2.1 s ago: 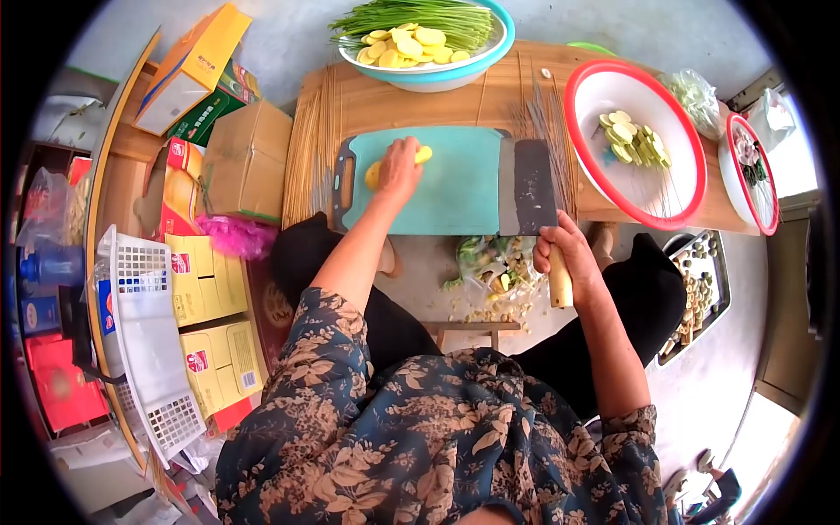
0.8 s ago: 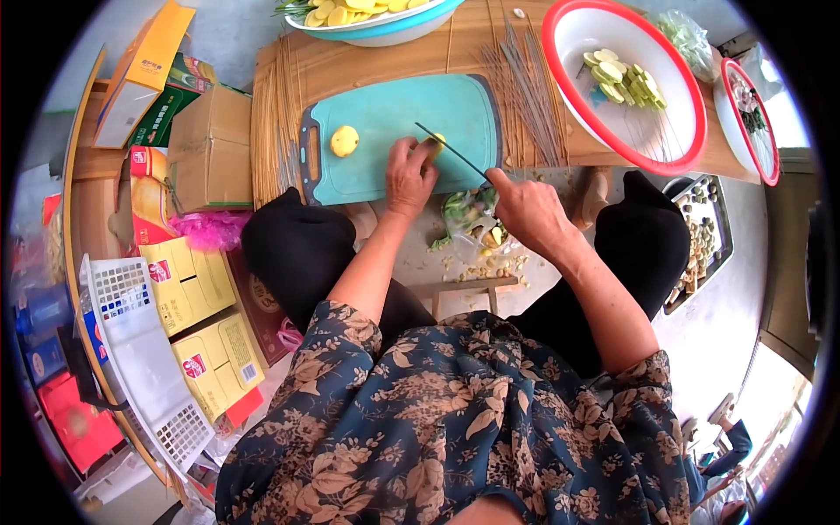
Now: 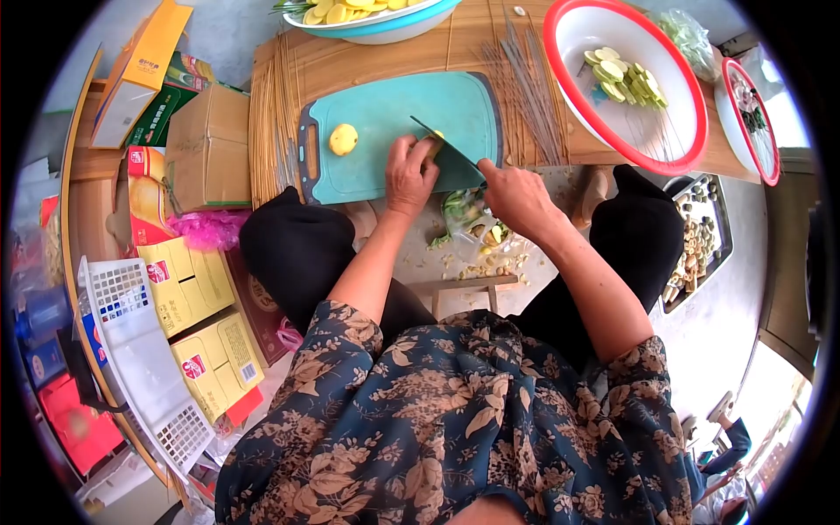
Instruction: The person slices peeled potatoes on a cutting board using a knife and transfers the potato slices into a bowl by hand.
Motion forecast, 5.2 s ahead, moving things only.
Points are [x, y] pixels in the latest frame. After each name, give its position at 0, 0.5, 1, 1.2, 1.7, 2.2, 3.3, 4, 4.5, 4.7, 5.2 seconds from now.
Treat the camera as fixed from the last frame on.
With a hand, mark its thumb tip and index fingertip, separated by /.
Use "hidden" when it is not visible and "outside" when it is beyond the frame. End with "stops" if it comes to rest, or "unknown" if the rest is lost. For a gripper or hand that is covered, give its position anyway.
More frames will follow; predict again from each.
cleaver with wooden handle: [451, 155] [453, 155] [453, 155] [452, 155] [452, 146] [449, 156] [439, 152] [443, 158] [438, 155] [439, 127] [460, 39]
peeled potato: [432, 142] [433, 144] [433, 145] [432, 146] [431, 147] [430, 150] [425, 150] [425, 152] [423, 153] [423, 151] [415, 148]
bunch of potato slices: hidden hidden hidden hidden hidden [447, 149] [441, 147] [443, 153] [439, 144] [432, 121] [402, 43]
left hand: [428, 159]/[432, 141] [427, 161]/[429, 143] [427, 161]/[429, 144] [427, 161]/[429, 143] [427, 161]/[429, 141] [427, 161]/[428, 144] [425, 159]/[426, 146] [425, 158]/[423, 146] [424, 157]/[423, 147] [418, 158]/[415, 147] [429, 58]/[398, 11]
right hand: [496, 185]/[491, 177] [504, 198]/[501, 190] [504, 201]/[503, 192] [504, 200]/[501, 191] [495, 186]/[494, 178] [500, 201]/[498, 191] [489, 190]/[486, 183] [494, 202]/[491, 190] [480, 183]/[477, 174] [497, 170]/[479, 141] [504, 72]/[477, 31]

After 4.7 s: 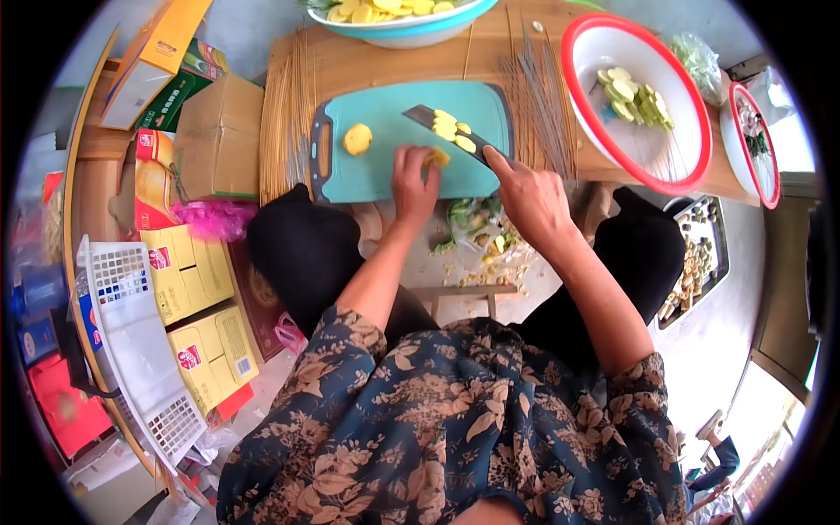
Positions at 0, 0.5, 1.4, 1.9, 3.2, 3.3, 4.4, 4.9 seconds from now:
cleaver with wooden handle: [457, 135] [487, 52] [514, 65] [506, 197] [463, 174] [463, 174] [459, 166] [457, 173]
bunch of potato slices: [450, 129] [432, 51] outside hidden hidden hidden hidden hidden
left hand: [432, 164]/[430, 153] [459, 68]/[433, 19] outside [484, 155]/[482, 138] [435, 168]/[435, 161] stops
right hand: [509, 181]/[494, 152] [525, 87]/[504, 45] [586, 110]/[578, 67] [575, 214]/[561, 174] [513, 223]/[514, 214] [513, 221]/[513, 214] [505, 215]/[506, 208] [506, 219]/[505, 212]

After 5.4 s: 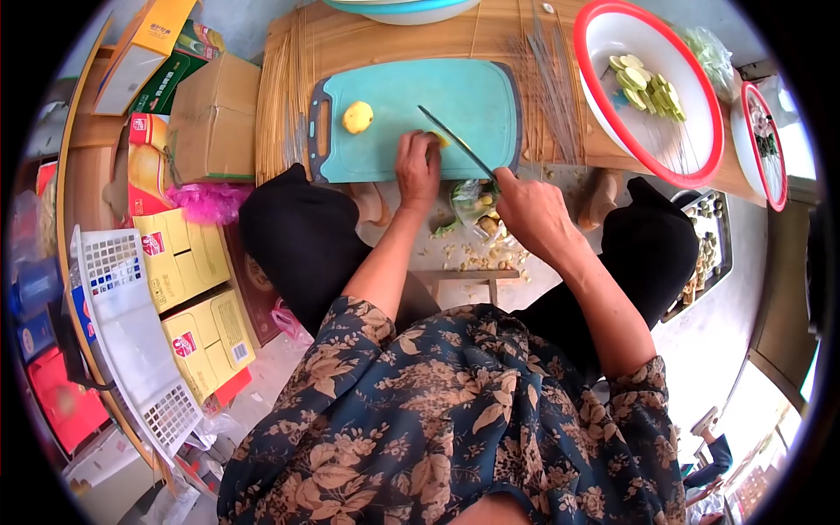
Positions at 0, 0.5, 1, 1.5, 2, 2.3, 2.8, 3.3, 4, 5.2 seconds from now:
cleaver with wooden handle: [459, 144] [460, 152] [458, 147] [459, 154] [454, 146] [455, 156] [453, 155] [461, 153] [515, 134] [517, 160]
bunch of potato slices: hidden hidden hidden hidden hidden hidden hidden [452, 130] [453, 132] [482, 152]
left hand: [434, 145]/[434, 139] [434, 146]/[434, 139] [433, 147]/[433, 141] [432, 147]/[431, 140] [432, 148]/[432, 141] [432, 150]/[430, 142] [431, 150]/[430, 142] [438, 148]/[432, 140] [461, 147]/[456, 134] [501, 162]/[497, 131]
right hand: [508, 196]/[508, 188] [509, 205]/[509, 196] [505, 197]/[507, 190] [507, 207]/[507, 196] [498, 193]/[500, 185] [502, 207]/[504, 198] [501, 202]/[503, 195] [496, 194]/[500, 187] [543, 187]/[541, 178] [545, 195]/[529, 164]

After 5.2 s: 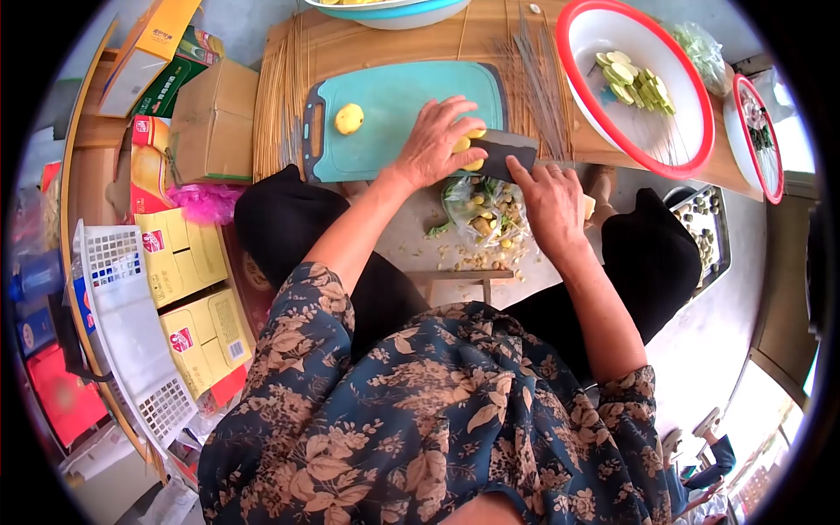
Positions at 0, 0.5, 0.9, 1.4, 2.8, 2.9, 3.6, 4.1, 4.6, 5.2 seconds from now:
cleaver with wooden handle: [501, 155] [491, 170] [491, 163] [443, 175] [505, 133] [506, 133] [482, 137] [480, 141] [468, 147] [465, 140]
peeled potato: [349, 119] [349, 119] [349, 119] [349, 119] [384, 117] [394, 118] [411, 122] [449, 136] stops
bunch of potato slices: [467, 148] [444, 124] [436, 120] [436, 116] hidden hidden hidden hidden hidden hidden
left hand: [486, 157]/[481, 128] [455, 135]/[451, 120] [432, 119]/[423, 103] [449, 125]/[439, 106] [391, 126]/[375, 105] [400, 131]/[387, 108] [425, 135]/[417, 121] [451, 147]/[451, 136] stops
right hand: [530, 189]/[513, 158] [542, 202]/[524, 174] [504, 200]/[500, 197] [445, 199]/[442, 192] [522, 177]/[521, 167] [518, 176]/[518, 165] [508, 187]/[508, 168] [508, 188]/[506, 167] [516, 204]/[509, 184] [509, 191]/[509, 182]

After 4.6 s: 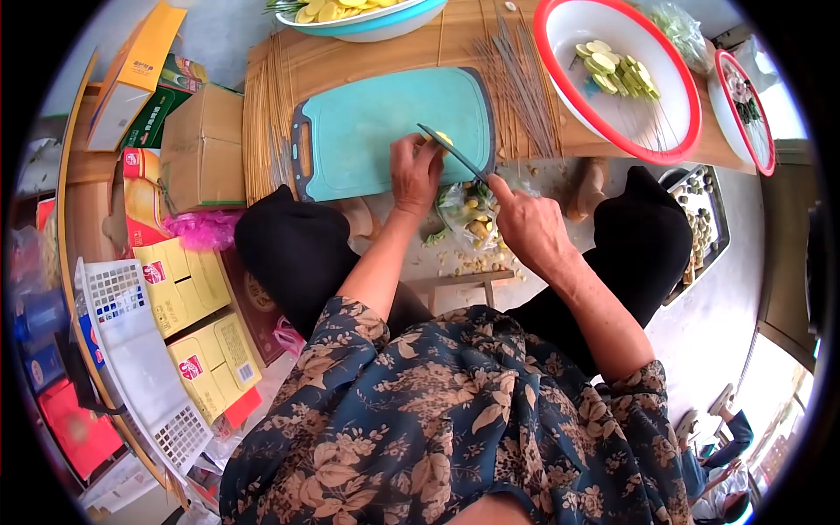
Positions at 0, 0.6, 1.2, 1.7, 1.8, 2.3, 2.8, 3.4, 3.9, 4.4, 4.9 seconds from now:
cleaver with wooden handle: [455, 155] [452, 147] [455, 155] [451, 148] [447, 146] [455, 156] [454, 154] [448, 147] [452, 156] [440, 147] [447, 154]
right hand: [508, 207]/[499, 188] [500, 194]/[499, 186] [510, 209]/[505, 195] [502, 194]/[498, 187] [492, 183]/[490, 179] [506, 208]/[505, 197] [505, 205]/[504, 193] [500, 200]/[499, 187] [508, 205]/[501, 191] [487, 185]/[485, 173] [504, 205]/[495, 187]

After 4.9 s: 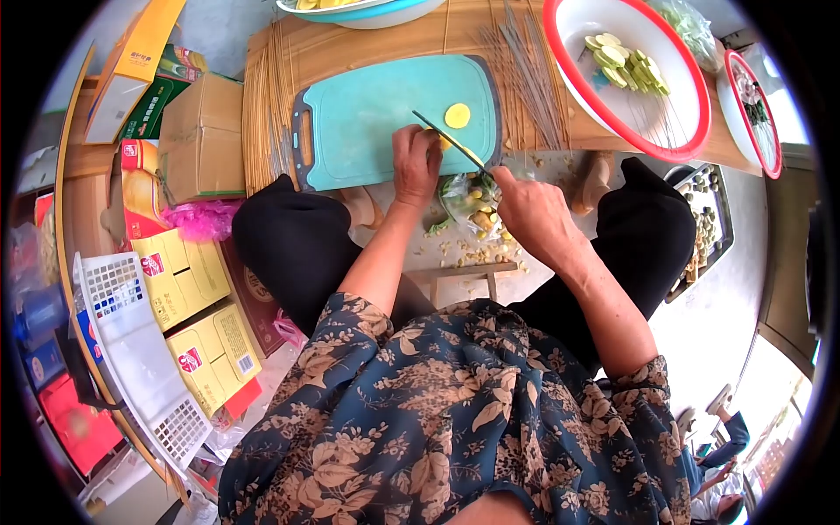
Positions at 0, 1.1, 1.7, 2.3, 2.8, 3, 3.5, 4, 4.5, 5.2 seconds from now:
cleaver with wooden handle: [453, 143] [443, 139] [435, 135] [440, 131] [443, 141] [436, 137] [440, 131] [440, 142] [433, 137] [442, 145]
right hand: [511, 197]/[501, 178] [497, 191]/[497, 177] [487, 176]/[484, 166] [493, 179]/[491, 166] [496, 192]/[496, 179] [489, 183]/[485, 169] [487, 178]/[487, 166] [493, 193]/[493, 179] [480, 175]/[478, 165] [494, 193]/[490, 177]

